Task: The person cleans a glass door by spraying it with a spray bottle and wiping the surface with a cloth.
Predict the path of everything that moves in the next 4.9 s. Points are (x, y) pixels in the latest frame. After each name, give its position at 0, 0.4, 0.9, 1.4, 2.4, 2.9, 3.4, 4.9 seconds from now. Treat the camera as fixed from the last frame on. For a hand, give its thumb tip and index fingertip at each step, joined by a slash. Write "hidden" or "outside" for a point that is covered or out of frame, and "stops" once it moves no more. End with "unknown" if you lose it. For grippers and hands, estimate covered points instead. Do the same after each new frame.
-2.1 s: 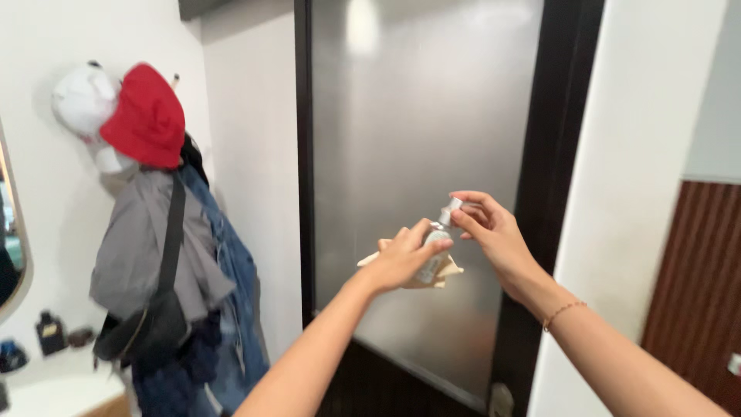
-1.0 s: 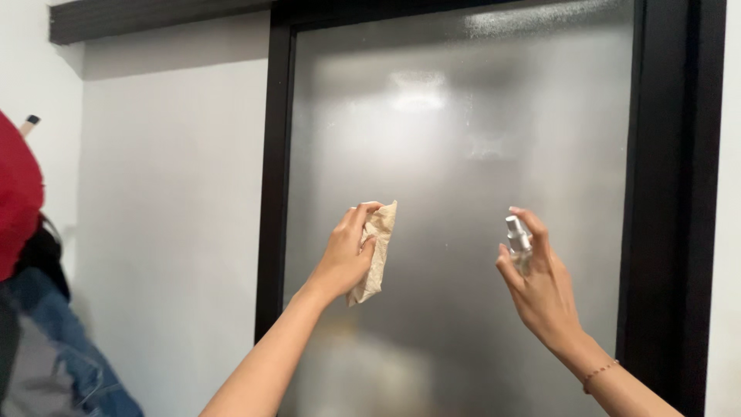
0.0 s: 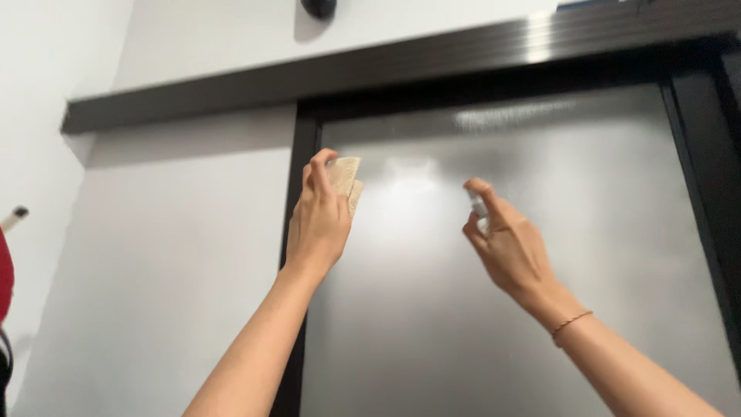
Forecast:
small clear spray bottle: (483, 215) (450, 198) (504, 188) (699, 187) (651, 228) (583, 245) (433, 218) (338, 188)
beige cloth: (344, 189) (321, 196) (347, 198) (460, 204) (549, 274) (565, 315) (520, 248) (395, 183)
left hand: (330, 191)/(330, 155) (314, 191)/(312, 162) (338, 195)/(340, 167) (452, 201)/(451, 172) (573, 241)/(551, 242) (606, 260)/(564, 257) (449, 216)/(437, 217) (346, 198)/(338, 196)
right hand: (472, 216)/(471, 186) (439, 196)/(439, 169) (490, 187)/(492, 157) (676, 184)/(685, 153) (668, 196)/(636, 218) (611, 232)/(629, 201) (531, 252)/(532, 212) (380, 204)/(374, 172)

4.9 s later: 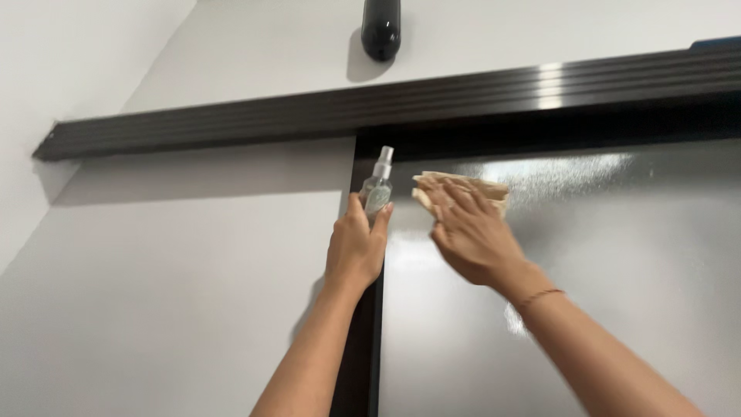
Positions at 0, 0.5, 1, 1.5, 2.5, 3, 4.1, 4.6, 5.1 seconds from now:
small clear spray bottle: (375, 197) (378, 196) (379, 196) (384, 195) (372, 203) (358, 202) (367, 219) (376, 209) (400, 201)
beige cloth: (461, 195) (436, 193) (472, 184) (464, 182) (436, 202) (479, 185) (427, 236) (473, 257) (532, 187)
left hand: (388, 210)/(372, 210) (391, 207)/(378, 216) (391, 205)/(381, 213) (395, 209)/(382, 213) (383, 214)/(366, 213) (370, 215)/(350, 218) (376, 232)/(370, 232) (387, 223)/(378, 228) (410, 213)/(396, 216)
right hand: (437, 223)/(428, 179) (417, 217)/(411, 184) (454, 210)/(440, 176) (444, 207)/(433, 173) (416, 229)/(402, 193) (458, 205)/(441, 167) (417, 264)/(396, 228) (479, 291)/(450, 256) (517, 203)/(502, 169)

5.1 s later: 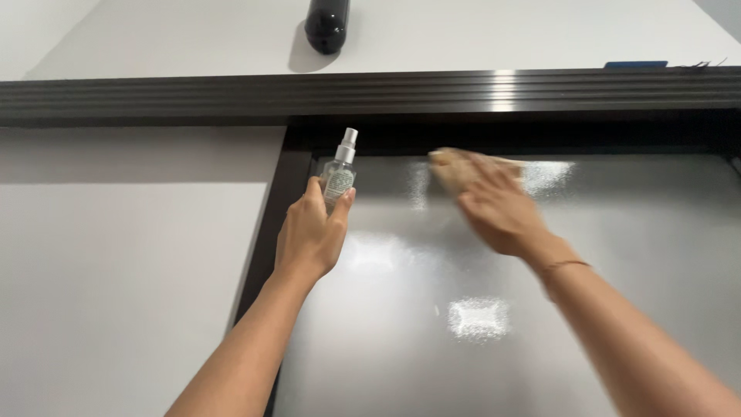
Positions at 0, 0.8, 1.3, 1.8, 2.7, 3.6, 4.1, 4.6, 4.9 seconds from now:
small clear spray bottle: (338, 181) (410, 187) (476, 191) (547, 185) (604, 182) (600, 210) (618, 235) (614, 234) (589, 207)
beige cloth: (475, 174) (527, 217) (569, 186) (666, 190) outside outside outside outside outside
left hand: (347, 193)/(334, 198) (424, 197)/(395, 194) (492, 204)/(460, 199) (566, 199)/(531, 202) (630, 194)/(589, 195) (625, 226)/(584, 222) (642, 250)/(600, 245) (644, 253)/(581, 212) (610, 228)/(564, 201)
right hand: (459, 189)/(447, 155) (518, 248)/(492, 208) (563, 209)/(543, 176) (671, 220)/(637, 189) outside outside outside outside outside

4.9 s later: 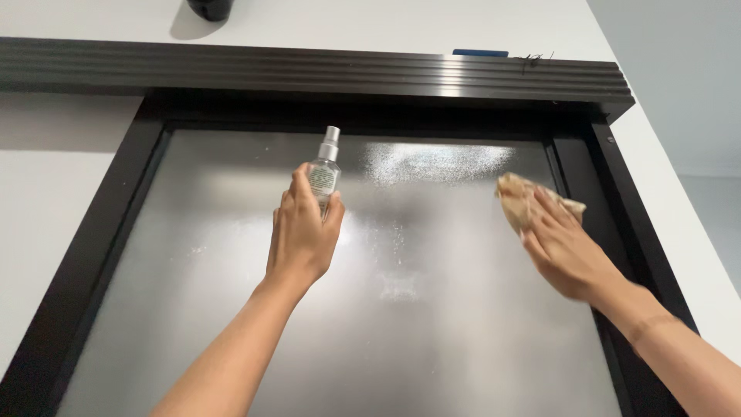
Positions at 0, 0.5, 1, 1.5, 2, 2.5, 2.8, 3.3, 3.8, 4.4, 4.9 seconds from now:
small clear spray bottle: (323, 178) (344, 163) (344, 149) (346, 149) (315, 149) (276, 139) (258, 130) (262, 132) (172, 126) (68, 103) (18, 97)
beige cloth: (536, 204) (526, 175) (533, 152) (523, 159) (480, 152) (424, 144) (477, 145) (472, 147) (444, 148) (326, 127) (196, 112)
left hand: (335, 199)/(307, 172) (362, 174)/(328, 147) (363, 160)/(328, 130) (365, 163)/(335, 137) (332, 162)/(309, 142) (290, 151)/(270, 134) (273, 145)/(254, 130) (275, 145)/(255, 130) (191, 142)/(164, 123) (81, 111)/(69, 117) (32, 109)/(28, 116)
right hand: (521, 232)/(518, 198) (515, 190)/(497, 163) (532, 171)/(520, 135) (507, 177)/(509, 138) (477, 166)/(475, 159) (407, 160)/(402, 130) (465, 155)/(464, 122) (449, 158)/(454, 133) (418, 156)/(428, 135) (297, 142)/(316, 134) (180, 133)/(184, 93)

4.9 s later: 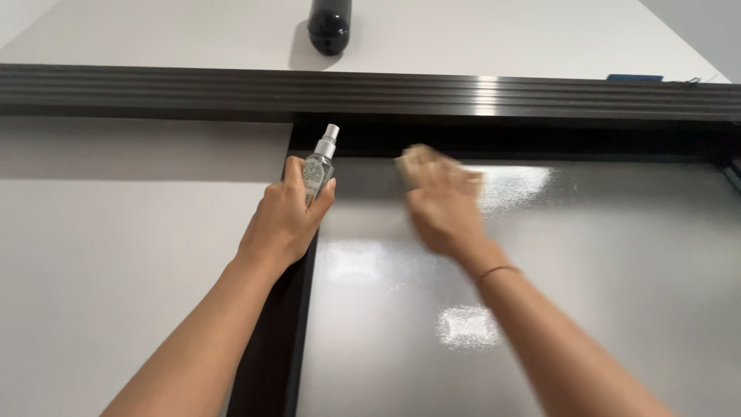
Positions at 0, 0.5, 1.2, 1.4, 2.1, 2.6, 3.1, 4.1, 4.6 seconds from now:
small clear spray bottle: (315, 173) (317, 177) (308, 197) (306, 203) (318, 221) (327, 217) (383, 227) (519, 274) (569, 276)
beige cloth: (437, 174) (382, 175) (391, 211) (373, 240) (496, 215) (514, 219) (556, 226) (662, 283) (734, 311)
left hand: (333, 184)/(311, 187) (336, 184)/(311, 181) (324, 205)/(307, 205) (324, 212)/(302, 208) (333, 231)/(311, 226) (346, 221)/(309, 205) (400, 236)/(361, 214) (539, 286)/(494, 264) (593, 287)/(541, 267)
right hand: (425, 194)/(419, 155) (367, 191)/(370, 154) (379, 232)/(359, 200) (372, 266)/(350, 232) (467, 229)/(458, 201) (485, 228)/(474, 197) (535, 234)/(528, 199) (668, 320)/(645, 268) outside/(709, 293)

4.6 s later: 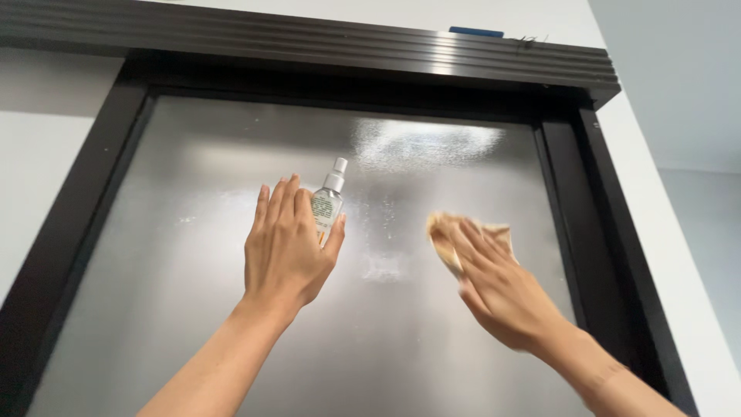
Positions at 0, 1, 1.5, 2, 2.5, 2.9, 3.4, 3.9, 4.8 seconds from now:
small clear spray bottle: (325, 207) (355, 182) (335, 174) (337, 179) (343, 174) (355, 175) (354, 202) (297, 225) (147, 165)
beige cloth: (468, 243) (469, 228) (423, 217) (464, 177) (473, 163) (536, 160) (516, 209) (476, 207) (346, 156)
left hand: (340, 217)/(306, 198) (363, 200)/(338, 172) (347, 186)/(330, 150) (347, 194)/(332, 166) (348, 189)/(333, 163) (361, 191)/(345, 163) (361, 219)/(349, 177) (299, 236)/(306, 181) (156, 182)/(159, 123)
right hand: (467, 279)/(457, 228) (466, 264)/(448, 215) (433, 246)/(403, 205) (457, 199)/(439, 170) (468, 177)/(462, 139) (533, 185)/(531, 150) (500, 238)/(505, 187) (460, 235)/(456, 196) (322, 174)/(321, 140)

